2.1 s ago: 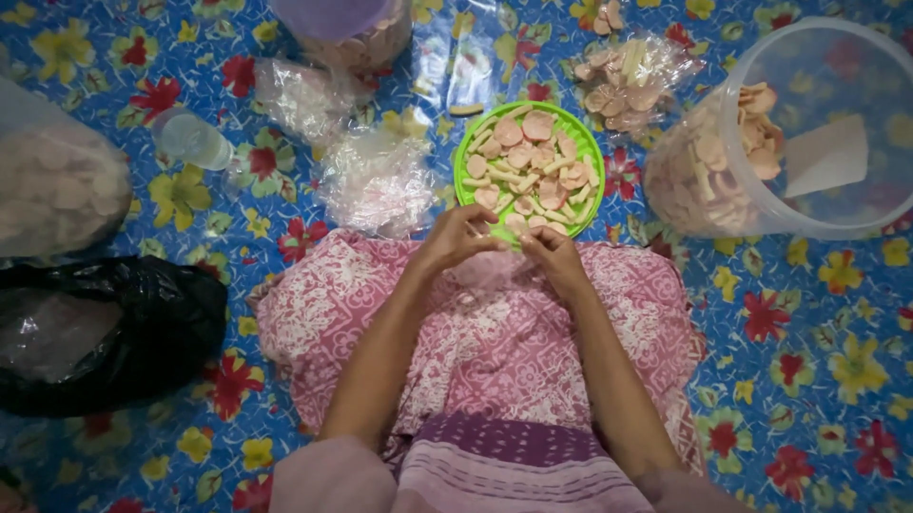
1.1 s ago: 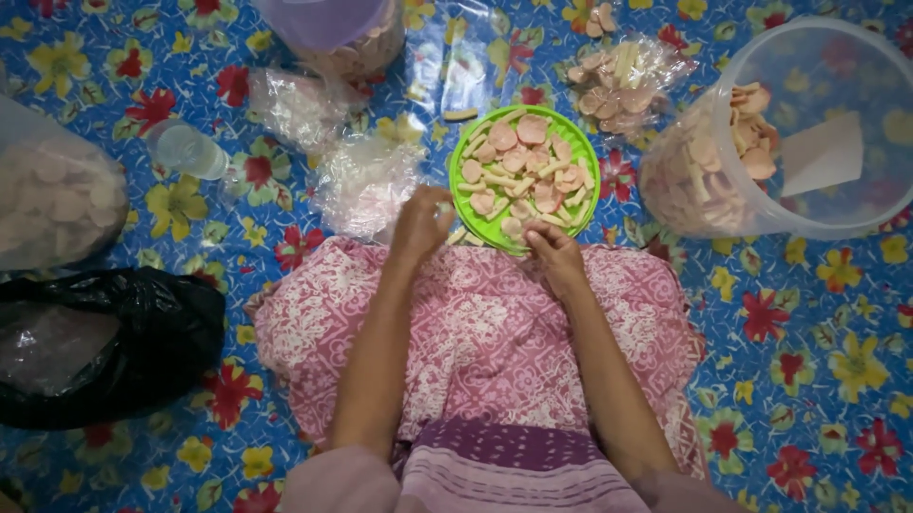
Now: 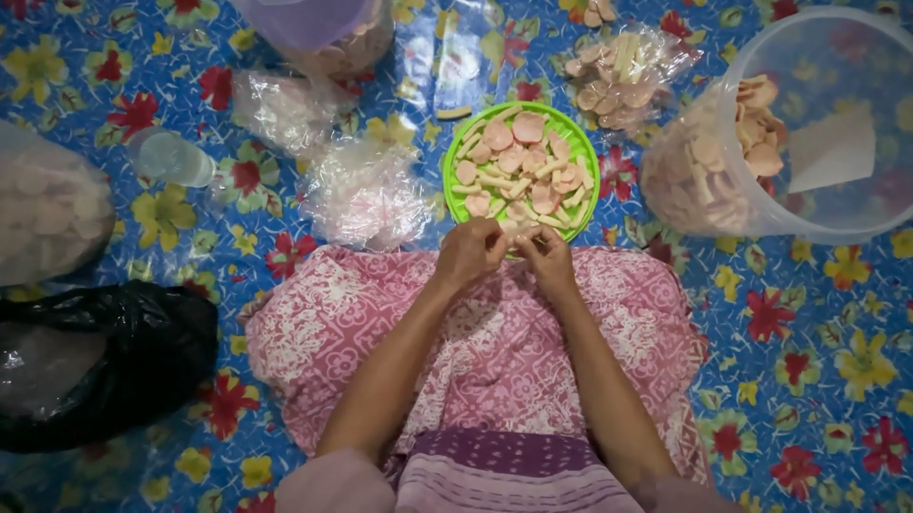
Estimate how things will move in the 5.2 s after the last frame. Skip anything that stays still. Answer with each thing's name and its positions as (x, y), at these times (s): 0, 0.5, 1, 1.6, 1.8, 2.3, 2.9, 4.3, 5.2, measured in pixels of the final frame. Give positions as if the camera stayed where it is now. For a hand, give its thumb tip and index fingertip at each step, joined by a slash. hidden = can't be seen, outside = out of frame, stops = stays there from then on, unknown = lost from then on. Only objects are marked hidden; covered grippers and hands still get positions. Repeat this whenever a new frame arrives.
small clear plastic bag: (509, 256) (510, 256) (502, 262) (506, 256) (504, 241) (498, 230) (500, 234) (506, 250) (495, 234)
left hand: (508, 243)/(502, 243) (508, 239)/(503, 217) (498, 245)/(503, 229) (509, 245)/(509, 225) (504, 235)/(501, 215) (499, 225)/(496, 206) (500, 229)/(498, 207) (508, 251)/(514, 224) (489, 230)/(491, 204)
right hand: (517, 236)/(523, 240) (521, 239)/(539, 231) (514, 250)/(514, 241) (519, 244)/(515, 230) (547, 222)/(545, 207) (566, 183)/(573, 167) (547, 213)/(556, 199) (516, 236)/(519, 230) (527, 244)/(527, 230)

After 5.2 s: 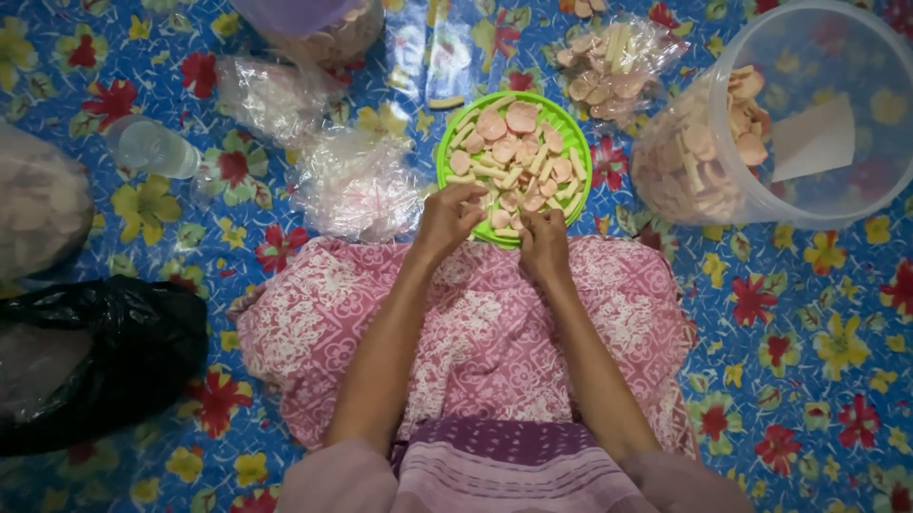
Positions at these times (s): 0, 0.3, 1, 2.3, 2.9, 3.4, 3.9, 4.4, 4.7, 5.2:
left hand: (486, 218)/(488, 192) (487, 223)/(491, 198) (498, 225)/(502, 197) (501, 232)/(507, 203) (502, 232)/(508, 203) (490, 222)/(494, 191) (493, 224)/(499, 192) (493, 226)/(504, 196) (498, 233)/(510, 196) (502, 221)/(497, 198)
right hand: (523, 233)/(523, 218) (523, 229)/(521, 207) (522, 217)/(529, 208) (513, 224)/(514, 214) (516, 219)/(521, 214) (503, 224)/(499, 211) (519, 212)/(518, 203) (519, 215)/(522, 206) (511, 220)/(513, 208) (504, 226)/(515, 201)

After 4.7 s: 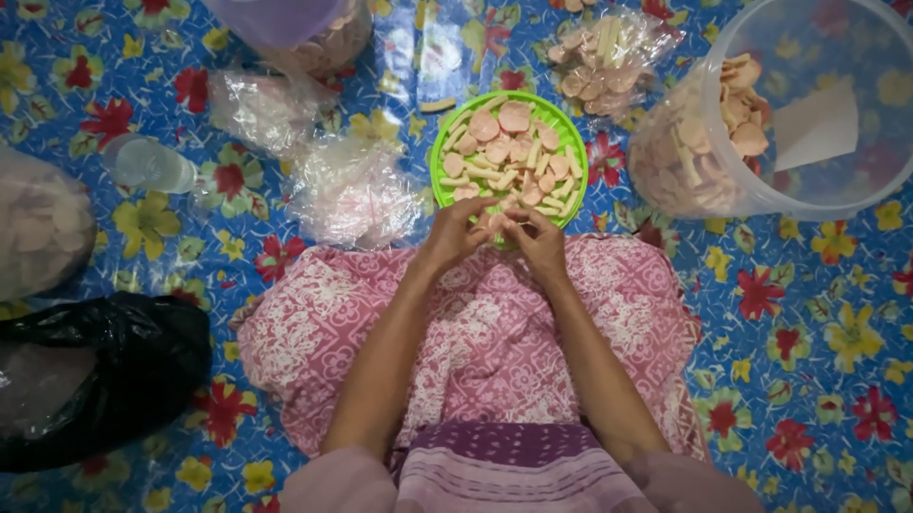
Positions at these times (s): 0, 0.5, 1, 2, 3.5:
small clear plastic bag: (492, 229) (489, 229) (482, 239) (485, 250) hidden
round pink cracker: (499, 222) (495, 219) (484, 230) (485, 244) hidden
left hand: (492, 236)/(502, 198) (496, 224)/(490, 201) (477, 216)/(479, 214) (488, 227)/(486, 224) (335, 178)/(330, 162)
right hand: (505, 222)/(507, 210) (498, 229)/(508, 203) (495, 231)/(500, 207) (494, 231)/(497, 229) (534, 234)/(533, 220)

